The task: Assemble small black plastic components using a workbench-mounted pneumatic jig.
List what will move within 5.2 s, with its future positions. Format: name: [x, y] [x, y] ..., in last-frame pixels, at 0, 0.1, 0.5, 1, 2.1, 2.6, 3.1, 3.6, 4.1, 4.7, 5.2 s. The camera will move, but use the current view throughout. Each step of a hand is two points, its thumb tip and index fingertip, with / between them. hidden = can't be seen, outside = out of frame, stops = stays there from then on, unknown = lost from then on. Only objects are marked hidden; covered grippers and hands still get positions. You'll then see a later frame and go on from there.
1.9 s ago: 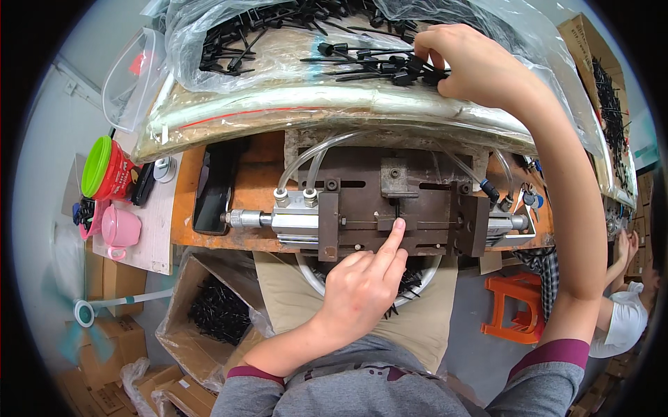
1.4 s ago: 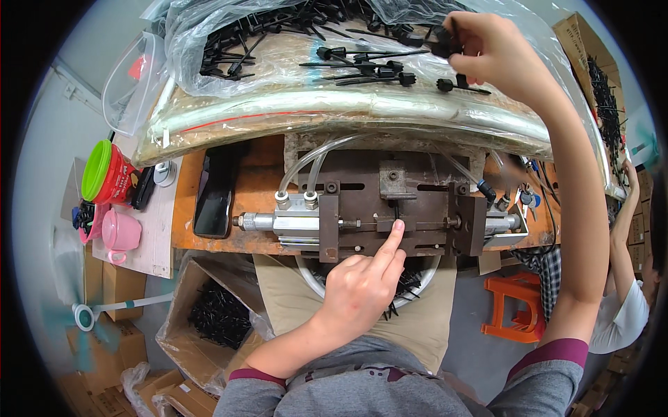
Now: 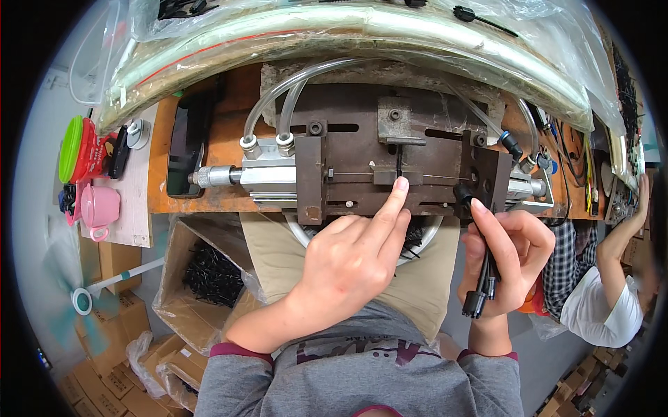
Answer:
black plastic stem with cap: [400, 166] [400, 166] [398, 187] hidden hidden hidden hidden hidden hidden hidden hidden
bunch of black plastic stems: [480, 255] [481, 254] [439, 246] [496, 237] [452, 240] [483, 248] [480, 256] [521, 222] [477, 213] [398, 166] [396, 188]
black plastic stem with cap: hidden hidden hidden hidden [404, 259] [400, 165] [398, 188] hidden hidden hidden hidden
black plastic stem with cap: hidden hidden hidden hidden [357, 340] [415, 271] [383, 351] [409, 276] [415, 273] [329, 239] [378, 257]
black plastic stem with cap: hidden hidden hidden hidden hidden hidden [452, 271] [400, 169] [401, 165] hidden hidden
left hand: [388, 238]/[397, 215] [387, 238]/[395, 215] [423, 318]/[431, 267] [348, 248]/[351, 239] [396, 311]/[402, 284] [387, 237]/[392, 217] [415, 309]/[432, 279] [392, 238]/[390, 221] [391, 236]/[393, 216] [368, 305]/[349, 206] [368, 324]/[376, 292]
right hand: [458, 236]/[471, 207] [464, 232]/[472, 208] [439, 245]/[445, 219] [482, 216]/[501, 203] [441, 247]/[448, 229] [460, 245]/[481, 237] [472, 268]/[464, 256] [554, 271]/[524, 195] [443, 262]/[471, 231] [406, 238]/[404, 219] [436, 222]/[402, 215]

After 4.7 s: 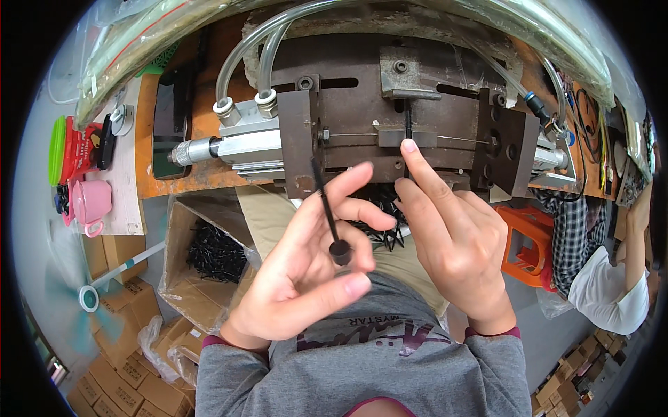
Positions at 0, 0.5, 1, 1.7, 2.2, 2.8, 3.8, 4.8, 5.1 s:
bunch of black plastic stems: [408, 127] [409, 151] hidden hidden hidden hidden hidden hidden hidden
black plastic stem with cap: [329, 214] [388, 233] [415, 265] [518, 195] [497, 204] [463, 234] hidden [427, 250] [422, 255]
left hand: [377, 293]/[352, 173] [377, 309]/[385, 276] [390, 319]/[407, 300] unknown
right hand: [418, 209]/[417, 188] [458, 194]/[415, 184] [441, 211]/[417, 215] [555, 187]/[530, 178] [520, 194]/[494, 187] [480, 225]/[458, 220] [439, 205]/[433, 172] [456, 205]/[428, 218] [440, 221]/[422, 218]

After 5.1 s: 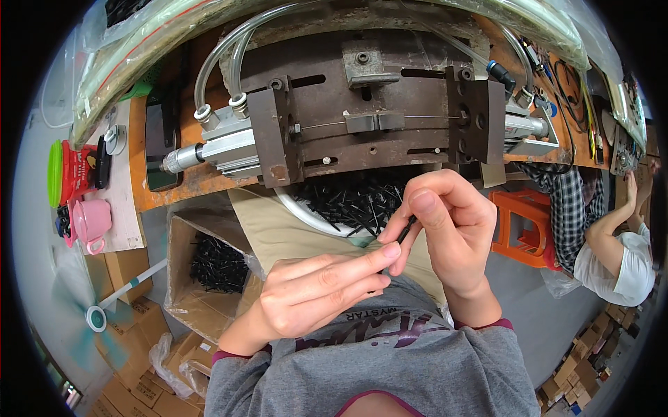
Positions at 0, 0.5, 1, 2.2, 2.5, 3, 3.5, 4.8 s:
black plastic stem with cap: [403, 235] [408, 236] [410, 232] [381, 155] [379, 116] [379, 114] [383, 142] hidden
black plastic stem with cap: outside outside outside outside outside outside outside [379, 114]
left hand: [372, 294]/[379, 272] [377, 295]/[385, 271] [378, 292]/[385, 268] [379, 235]/[378, 208] [380, 194]/[381, 170] [379, 189]/[382, 170] [387, 236]/[386, 200] outside
right hand: [413, 196]/[395, 197] [415, 202]/[400, 205] [419, 200]/[401, 200] [416, 195]/[407, 183] [425, 204]/[417, 193] [474, 139]/[471, 120] outside [385, 192]/[387, 174]

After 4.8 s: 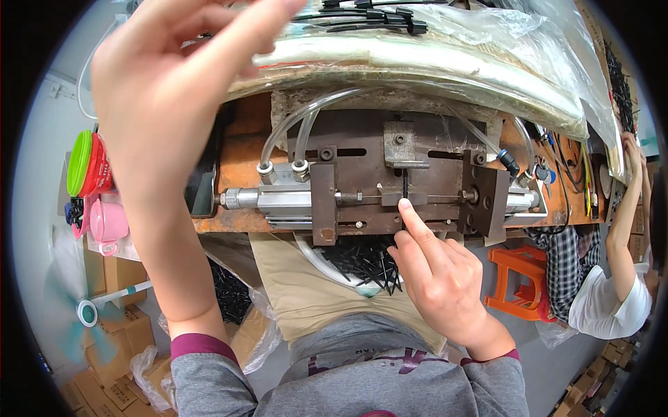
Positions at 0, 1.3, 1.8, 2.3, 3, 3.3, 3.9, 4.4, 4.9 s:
bunch of black plastic stems: [381, 21] hidden [498, 147] [450, 231] [460, 249] [474, 259] [473, 271] [456, 270] [462, 280]
black plastic stem with cap: hidden hidden [454, 103] [417, 200] [396, 218] [402, 203] [404, 203] hidden hidden
black plastic stem with cap: hidden hidden hidden hidden hidden hidden hidden [415, 225] [404, 189]
left hand: [272, 22]/[266, 4] [396, 250]/[403, 233] [400, 249]/[404, 231] [417, 285]/[427, 262] [394, 280]/[412, 257] [389, 266]/[403, 244] [403, 276]/[412, 252] [403, 279]/[413, 262] [395, 254]/[403, 234]
right hand: [402, 253]/[407, 239] [399, 29]/[417, 24] [478, 128]/[459, 103] [438, 231]/[436, 201] [446, 243]/[455, 213] [456, 258]/[469, 232] [467, 251]/[440, 272] [452, 243]/[430, 277] [465, 255]/[438, 290]

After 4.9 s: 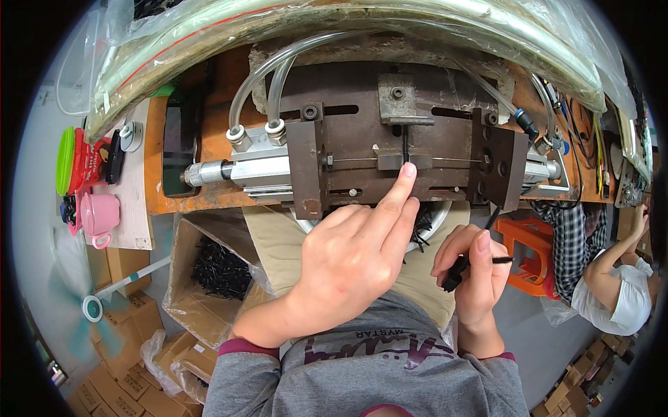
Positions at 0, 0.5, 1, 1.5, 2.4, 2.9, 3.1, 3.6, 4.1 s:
bunch of black plastic stems: [472, 259] [464, 239] [491, 245] [486, 251] [400, 150] hidden hidden hidden hidden
black plastic stem with cap: [405, 151] [406, 172] hidden hidden hidden hidden hidden hidden hidden
black plastic stem with cap: hidden hidden [406, 156] [406, 174] hidden hidden hidden hidden hidden
bunch of black plastic stems: hidden hidden hidden hidden outside [432, 131] [424, 186] [499, 195] [450, 216]
left hand: [396, 227]/[405, 204] [423, 288]/[443, 264] [394, 233]/[402, 209] [421, 270]/[438, 239] [395, 223]/[402, 203] [396, 249]/[389, 195] [381, 273]/[381, 222] [391, 224]/[396, 202] [393, 227]/[401, 204]
right hand: [477, 230]/[445, 269] [452, 221]/[439, 241] [520, 220]/[465, 222] [485, 245]/[474, 241] outside [429, 166]/[441, 124] [424, 210]/[428, 183] [464, 212]/[481, 182] [425, 266]/[442, 245]

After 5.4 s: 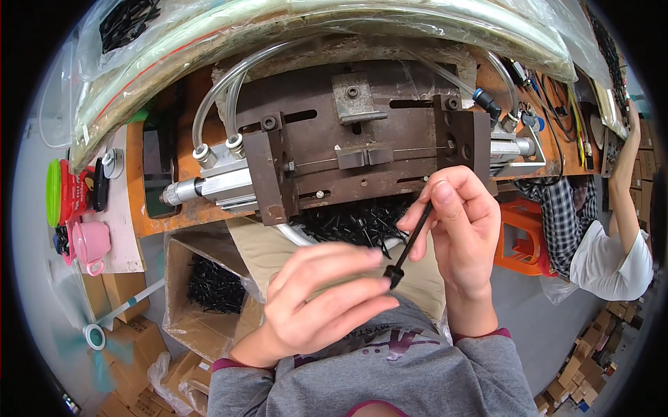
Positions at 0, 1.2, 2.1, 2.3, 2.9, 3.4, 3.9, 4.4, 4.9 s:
black plastic stem with cap: [411, 242] [418, 249] [403, 257] [411, 248] [399, 223] [369, 144] [373, 163] hidden hidden
left hand: [390, 300]/[388, 276] [380, 312]/[391, 292] [378, 307]/[386, 288] [378, 302]/[387, 278] [373, 279]/[378, 257] [367, 220]/[372, 200] [319, 235]/[305, 247] [280, 192]/[264, 180] [279, 210]/[254, 182]
right hand: [438, 186]/[422, 190] [443, 201]/[419, 208] [406, 242]/[410, 224] [413, 239]/[422, 222] [399, 222]/[407, 184] [416, 241]/[416, 223] [408, 247]/[400, 222] [365, 219]/[352, 177] [363, 204]/[357, 165]

